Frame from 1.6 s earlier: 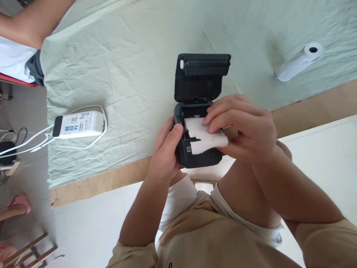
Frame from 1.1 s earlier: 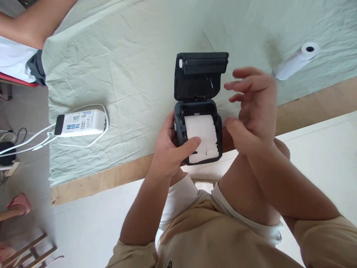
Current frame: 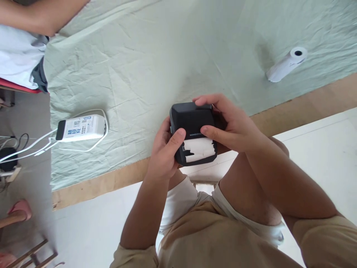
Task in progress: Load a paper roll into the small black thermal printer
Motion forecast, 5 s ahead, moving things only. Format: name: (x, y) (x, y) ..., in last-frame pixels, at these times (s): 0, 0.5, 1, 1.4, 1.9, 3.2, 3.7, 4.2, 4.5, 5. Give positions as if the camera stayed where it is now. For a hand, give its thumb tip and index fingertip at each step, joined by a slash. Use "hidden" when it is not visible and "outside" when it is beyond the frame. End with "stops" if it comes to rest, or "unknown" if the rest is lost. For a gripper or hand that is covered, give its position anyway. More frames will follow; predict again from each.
small black thermal printer: (194, 134) (193, 132) (193, 131) (193, 129) (191, 129) (194, 126) (195, 130) (195, 128) (195, 128) (195, 133)
thin paper roll with wide black core: (199, 148) (198, 147) (198, 147) (195, 127) (202, 130) (240, 92) stops
white paper roll with narrow core: (287, 65) (287, 65) (287, 65) (287, 65) (287, 65) (284, 69) (212, 117) (198, 125) (196, 131) (200, 149)
left hand: (186, 122)/(185, 116) (167, 116)/(180, 120) (170, 116)/(180, 121) (169, 117)/(182, 119) (174, 118)/(186, 119) (172, 116)/(187, 116) (182, 119)/(188, 117) (182, 119)/(190, 118) (199, 136)/(187, 117) (200, 138)/(179, 112)
right hand: (200, 129)/(193, 107) (202, 126)/(194, 104) (203, 133)/(202, 106) (213, 106)/(222, 101) (207, 126)/(196, 113) (276, 84)/(280, 49) (215, 123)/(210, 116) (208, 125)/(209, 135) (204, 158)/(209, 152) (213, 125)/(206, 100)

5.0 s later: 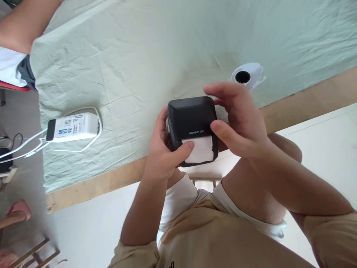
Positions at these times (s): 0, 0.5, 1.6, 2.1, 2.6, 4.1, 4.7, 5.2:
small black thermal printer: (193, 131) (190, 131) (188, 124) (187, 122) (187, 122) (189, 121) (187, 119) (188, 117)
thin paper roll with wide black core: (245, 77) (245, 77) (245, 77) (245, 77) (245, 77) (224, 101) (193, 123) (191, 127)
white paper roll with narrow core: (198, 148) (196, 148) (189, 125) (274, 58) hidden (291, 54) stops
left hand: (198, 137)/(176, 109) (184, 123)/(184, 111) (154, 113)/(172, 116) (165, 117)/(177, 120) (163, 113)/(183, 113) (166, 113)/(183, 116) (165, 115)/(177, 121) (193, 135)/(169, 101)
right hand: (211, 122)/(204, 95) (197, 128)/(190, 102) (206, 106)/(203, 118) (223, 103)/(214, 72) unknown

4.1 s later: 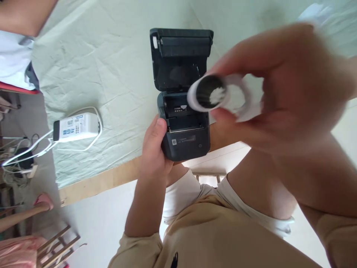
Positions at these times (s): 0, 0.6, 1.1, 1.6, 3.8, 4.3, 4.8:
thin paper roll with wide black core: (218, 94) (185, 119) (185, 124) (188, 147) hidden (188, 120) (266, 31)
left hand: (158, 110)/(177, 113) (157, 112)/(172, 117) (188, 132)/(164, 97) (176, 117)/(171, 110) unknown
right hand: (210, 106)/(196, 90) (197, 117)/(190, 127) (212, 103)/(200, 66) unknown

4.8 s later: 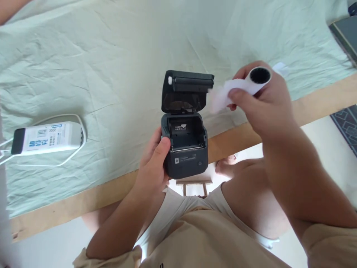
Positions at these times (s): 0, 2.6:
thin paper roll with wide black core: (252, 82) (243, 93)
left hand: (169, 131)/(175, 125) (181, 135)/(176, 122)

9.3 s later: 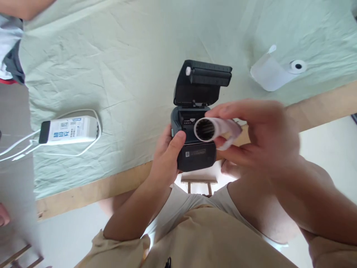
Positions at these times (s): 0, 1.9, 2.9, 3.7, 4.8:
thin paper roll with wide black core: (215, 130) (202, 156) (196, 152) (193, 129) (258, 93)
left hand: (187, 125)/(188, 122) (200, 136)/(187, 119) (176, 115)/(185, 125) (175, 114)/(181, 124) (187, 123)/(188, 125)
right hand: (214, 137)/(212, 123) (206, 138)/(199, 109) (201, 139)/(197, 112) (224, 109)/(226, 102) (230, 99)/(248, 93)

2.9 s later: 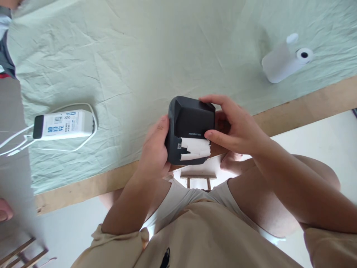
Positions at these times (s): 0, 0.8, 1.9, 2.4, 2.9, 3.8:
thin paper roll with wide black core: (195, 147) (192, 124) (260, 85) (250, 83) stops
left hand: (173, 107)/(184, 119) (172, 106)/(179, 118) (185, 116)/(186, 119) stops
right hand: (199, 133)/(196, 106) (224, 101)/(226, 93) (231, 92)/(249, 85) (241, 94)/(241, 74) (276, 76)/(299, 48) (273, 83)/(285, 46)

